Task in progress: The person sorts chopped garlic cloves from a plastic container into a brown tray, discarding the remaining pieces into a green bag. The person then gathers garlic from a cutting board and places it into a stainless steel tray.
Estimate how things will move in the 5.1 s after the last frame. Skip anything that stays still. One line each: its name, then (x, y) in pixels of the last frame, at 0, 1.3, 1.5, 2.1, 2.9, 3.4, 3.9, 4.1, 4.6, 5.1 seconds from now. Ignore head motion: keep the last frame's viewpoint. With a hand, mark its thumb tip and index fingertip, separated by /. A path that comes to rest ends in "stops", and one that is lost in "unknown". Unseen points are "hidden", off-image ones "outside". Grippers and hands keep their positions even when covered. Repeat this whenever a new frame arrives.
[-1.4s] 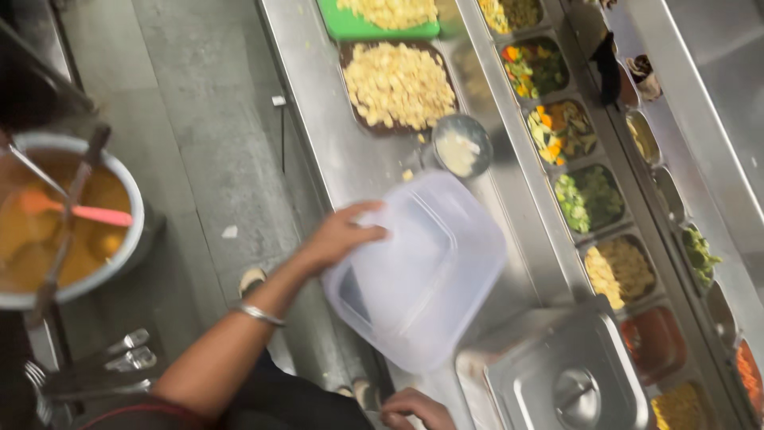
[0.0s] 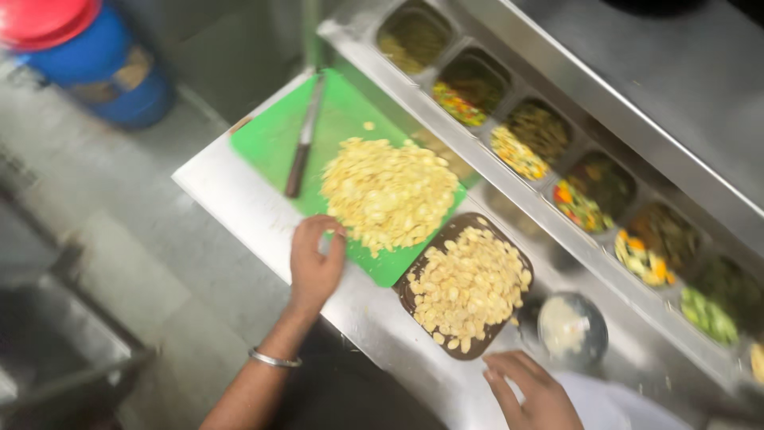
handful of sliced garlic: hidden (355, 39) (354, 32) (358, 28) (359, 30) (439, 68) (646, 355) (631, 399) (582, 396) (582, 396)
left hand: (341, 232)/(339, 227) (367, 79)/(377, 76) (370, 71)/(375, 76) (372, 62)/(383, 65) (383, 48)/(392, 50) (447, 70)/(460, 73) (615, 333)/(618, 336) (625, 379)/(613, 381) (526, 230)/(529, 233) (313, 137)/(315, 133)
right hand: (489, 374)/(487, 356) (369, 93)/(380, 86) (370, 87)/(379, 81) (371, 75)/(387, 67) (385, 60)/(391, 54) (448, 90)/(452, 86) (607, 357)/(610, 347) (609, 403)/(606, 389) (623, 395)/(621, 391) (615, 262)/(614, 262)

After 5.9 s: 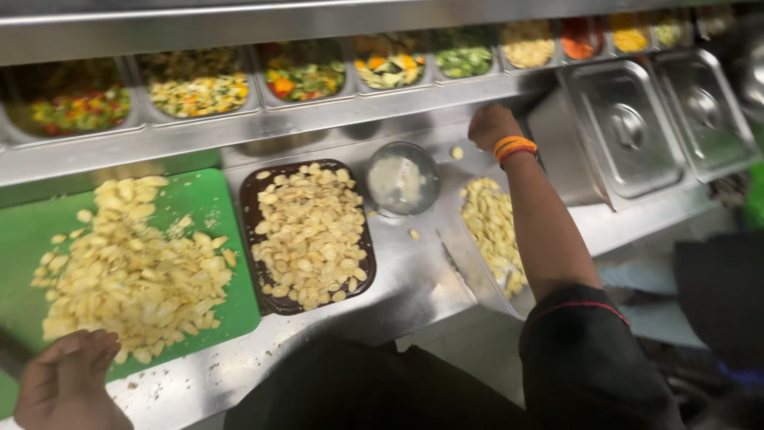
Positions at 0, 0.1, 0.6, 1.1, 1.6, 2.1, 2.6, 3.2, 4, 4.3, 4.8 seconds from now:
handful of sliced garlic: hidden hidden hidden hidden (231, 317) (212, 312) (196, 302) (195, 310) (577, 293) (569, 284) hidden
single garlic slice: (457, 153) (457, 153) (481, 182) hidden hidden hidden hidden hidden hidden hidden hidden
left hand: (81, 351)/(88, 348) (83, 353)/(90, 350) (90, 345)/(107, 337) (123, 320)/(97, 313) (193, 293)/(140, 271) (186, 301)/(183, 269) (164, 293)/(180, 271) (169, 286)/(178, 273) (606, 272)/(606, 261) (618, 265)/(599, 253) (397, 287)/(395, 278)
right hand: (477, 137)/(477, 136) (473, 138)/(475, 134) (473, 178)/(475, 173) (574, 285)/(570, 283) (238, 347)/(277, 279) (201, 353)/(204, 288) (198, 300)/(193, 279) (194, 285)/(185, 275) (605, 287)/(595, 271) (605, 272)/(595, 260) (611, 276)/(612, 272)

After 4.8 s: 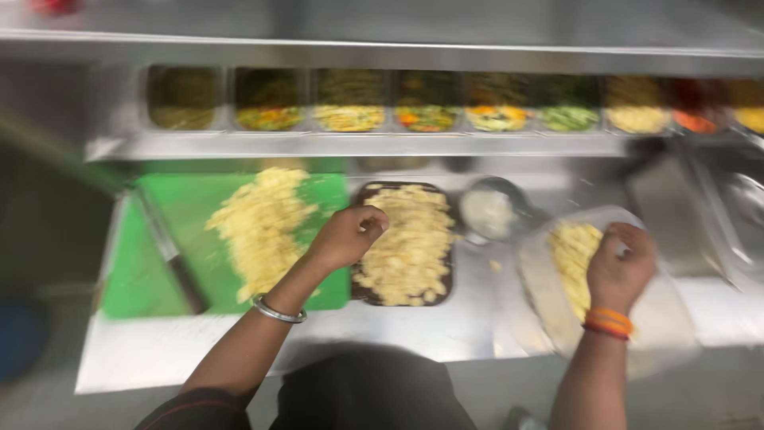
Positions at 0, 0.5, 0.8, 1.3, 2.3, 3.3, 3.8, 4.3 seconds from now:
handful of sliced garlic: hidden hidden hidden hidden hidden (289, 251) (317, 230) (504, 229)
pile of sliced garlic: (263, 233) (233, 254) (213, 258) (213, 255) (213, 234) (220, 216) (200, 211) (200, 211)
left hand: (383, 223)/(385, 220) (244, 207)/(237, 197) (249, 204)/(258, 202) (246, 221)/(250, 212) (255, 278)/(251, 223) (270, 259)/(267, 243) (257, 256)/(257, 249) (191, 273)/(191, 270)
right hand: (605, 230)/(607, 227) (286, 206)/(299, 189) (256, 208)/(264, 191) (259, 233)/(262, 217) (289, 279)/(295, 230) (279, 272)/(275, 244) (304, 226)/(302, 220) (498, 225)/(509, 212)

